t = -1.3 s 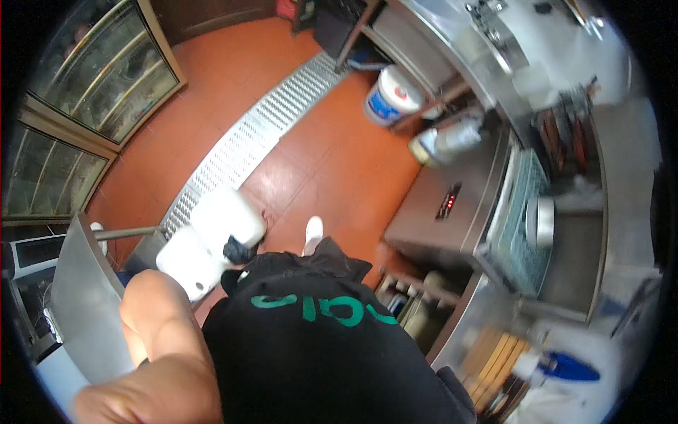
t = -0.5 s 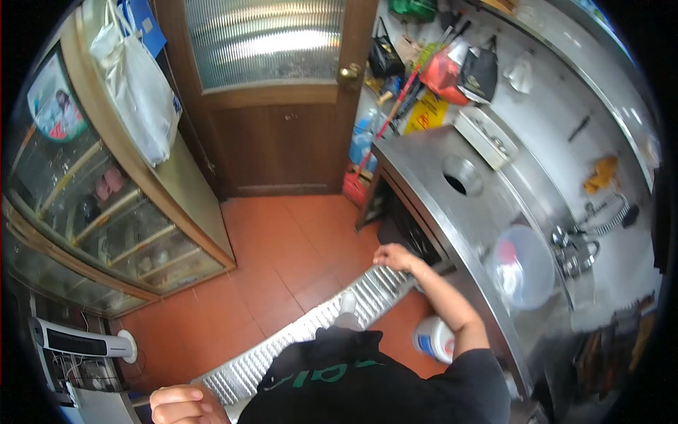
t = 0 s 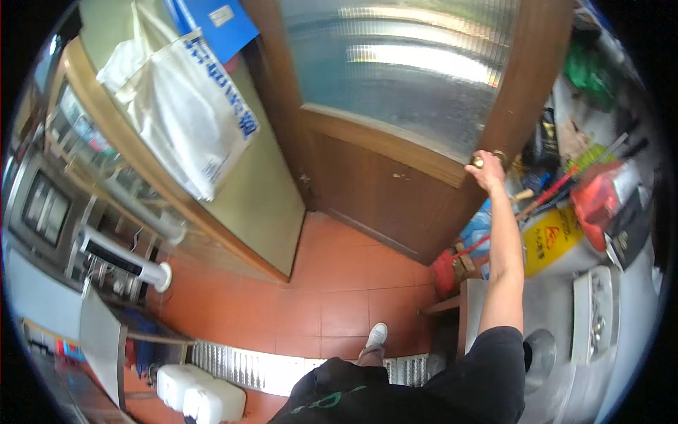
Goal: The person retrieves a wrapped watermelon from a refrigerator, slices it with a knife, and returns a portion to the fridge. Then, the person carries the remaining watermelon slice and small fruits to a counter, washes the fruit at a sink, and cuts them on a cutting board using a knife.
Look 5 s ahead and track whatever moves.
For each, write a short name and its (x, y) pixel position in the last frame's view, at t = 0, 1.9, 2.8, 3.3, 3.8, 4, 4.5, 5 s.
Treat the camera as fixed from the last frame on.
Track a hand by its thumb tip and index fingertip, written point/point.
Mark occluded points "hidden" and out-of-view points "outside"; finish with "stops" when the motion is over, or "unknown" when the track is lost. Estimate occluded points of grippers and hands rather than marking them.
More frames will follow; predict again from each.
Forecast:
wooden door with glass panel: (394, 132) (571, 211) (571, 211) (571, 211) (571, 211) (571, 211) hidden hidden
left hand: (253, 412)/(246, 409) (328, 186)/(329, 188) (405, 100)/(404, 101) (469, 120)/(466, 122) (516, 127)/(514, 128) (542, 129)/(541, 130) (552, 136)/(550, 137) (580, 147)/(580, 147)
right hand: (470, 169)/(478, 157) (423, 217)/(426, 222) (453, 137)/(454, 142) (504, 137)/(502, 139) (540, 162)/(539, 165) (538, 167)/(535, 167) (590, 157)/(590, 159) (594, 175)/(593, 176)

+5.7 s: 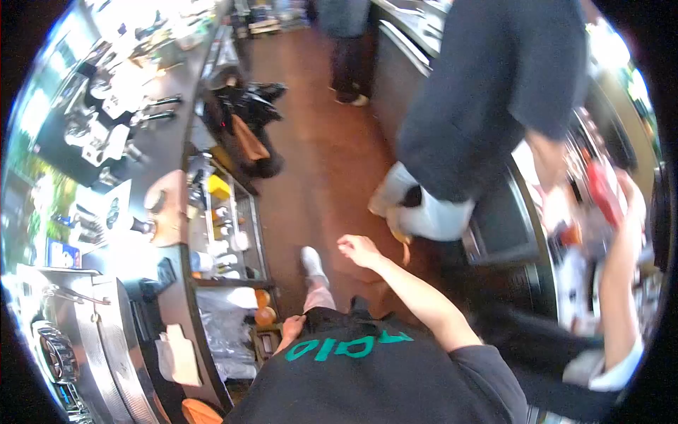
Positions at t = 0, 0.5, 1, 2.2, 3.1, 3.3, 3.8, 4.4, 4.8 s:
steel refrigerator door: hidden (220, 68) (220, 68) (228, 71) (258, 66) (262, 68) (267, 76) stops
left hand: (304, 316)/(301, 317) (319, 183)/(320, 184) (310, 106)/(309, 110) (221, 60)/(221, 61) (269, 47)/(271, 48) (272, 49)/(273, 49) (276, 57)/(277, 57) (275, 59)/(275, 61) (275, 61)/(275, 62)
right hand: (340, 247)/(339, 243) (395, 226)/(394, 229) (348, 76)/(348, 79) (271, 21)/(272, 23) (261, 31)/(262, 33) (269, 31)/(271, 33) (264, 43)/(265, 44) (266, 47)/(267, 48) (237, 63)/(236, 63)

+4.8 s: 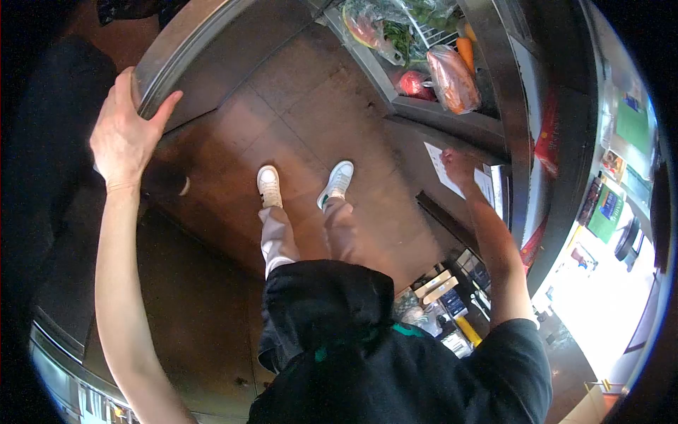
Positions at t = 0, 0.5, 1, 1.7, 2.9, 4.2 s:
steel refrigerator door: (222, 53) (226, 31) (222, 26) (220, 23) (238, 5) (189, 7)
left hand: (172, 90)/(132, 66) (148, 91)/(118, 66) (148, 81)/(104, 61) (132, 73)/(81, 64) (172, 70)/(118, 54) (76, 114)/(46, 105)
right hand: (441, 159)/(444, 159) (349, 81)/(340, 62) (408, 16)/(417, 9) (430, 22)/(437, 21) (375, 44)/(367, 43) (384, 52)/(366, 43)

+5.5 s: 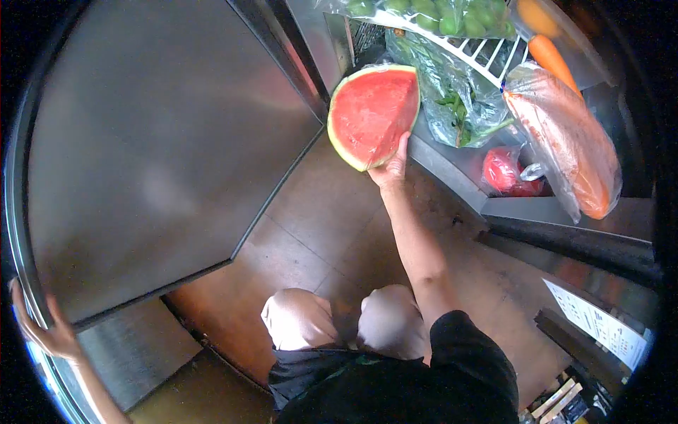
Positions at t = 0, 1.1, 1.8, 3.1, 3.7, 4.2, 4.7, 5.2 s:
steel refrigerator door: (159, 159) (226, 126) (251, 211) hidden hidden hidden hidden hidden
large watermelon wedge: (373, 114) (401, 116) outside hidden hidden hidden hidden hidden
clear cling film: (373, 111) (402, 113) hidden hidden hidden hidden hidden hidden
right hand: (409, 134)/(384, 123) (462, 99)/(444, 94) (577, 404)/(562, 377) unknown

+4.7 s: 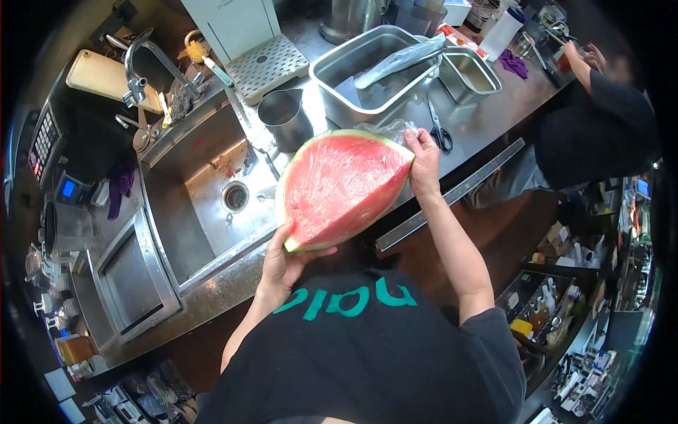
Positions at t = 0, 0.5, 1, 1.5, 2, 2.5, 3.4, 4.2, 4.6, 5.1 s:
clear cling film: (346, 183) (348, 181) (346, 191) (338, 190) (326, 200) (323, 205) (322, 209) (328, 215) (341, 217) (337, 169)
left hand: (290, 218)/(310, 211) (272, 211)/(297, 205) (277, 190)/(280, 179) (297, 209)/(302, 201) (262, 221)/(270, 223) (302, 271)/(314, 277) (284, 262)/(269, 235) (288, 281)/(289, 284) (273, 237)/(270, 235) (287, 111)/(287, 110)
right hand: (407, 132)/(406, 135) (408, 139)/(404, 137) (428, 177)/(416, 177) (386, 243)/(367, 232) (356, 243)/(344, 233) (346, 238)/(324, 228) (366, 263)/(355, 253) (375, 257)/(358, 258) (404, 259)/(396, 272) (407, 189)/(408, 209)

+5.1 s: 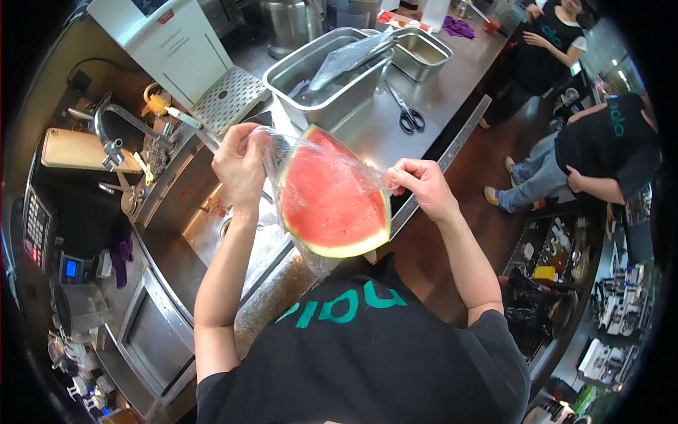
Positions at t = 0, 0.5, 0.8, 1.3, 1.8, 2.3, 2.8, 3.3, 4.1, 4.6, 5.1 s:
large watermelon wedge: (332, 195) (343, 197) (345, 196) (344, 200) (345, 197) (345, 197) (345, 197) (345, 197) (348, 201) (342, 199) (347, 205)
clear cling film: (321, 173) (327, 185) (316, 184) (312, 192) (303, 191) (306, 186) (306, 186) (306, 186) (311, 199) (308, 220) (328, 239)
long steel knife: (366, 57) (366, 57) (366, 57) (366, 57) (352, 61) (361, 50) (439, 93) (471, 155) (437, 175) (420, 167) (419, 157)
clear plastic bag: (350, 57) (350, 57) (350, 57) (350, 57) (350, 57) (350, 57) (306, 44) (300, 51) stops
left hand: (260, 130)/(260, 129) (304, 180)/(291, 152) (274, 164)/(267, 166) (246, 189)/(259, 194) (236, 205)/(243, 198) (290, 72)/(263, 48) (287, 45)/(278, 54) (290, 64)/(264, 63) (283, 202)/(274, 191) (288, 166)/(299, 175) (296, 174)/(300, 177)
right hand: (391, 169)/(398, 187) (399, 134)/(388, 146) (367, 141)/(366, 140) (373, 106)/(379, 111) (375, 57)/(368, 48) (401, 32)/(396, 25) (482, 133)/(479, 125) (450, 196)/(456, 204) (416, 210)/(408, 204) (398, 203)/(394, 197) (404, 183)/(401, 186)

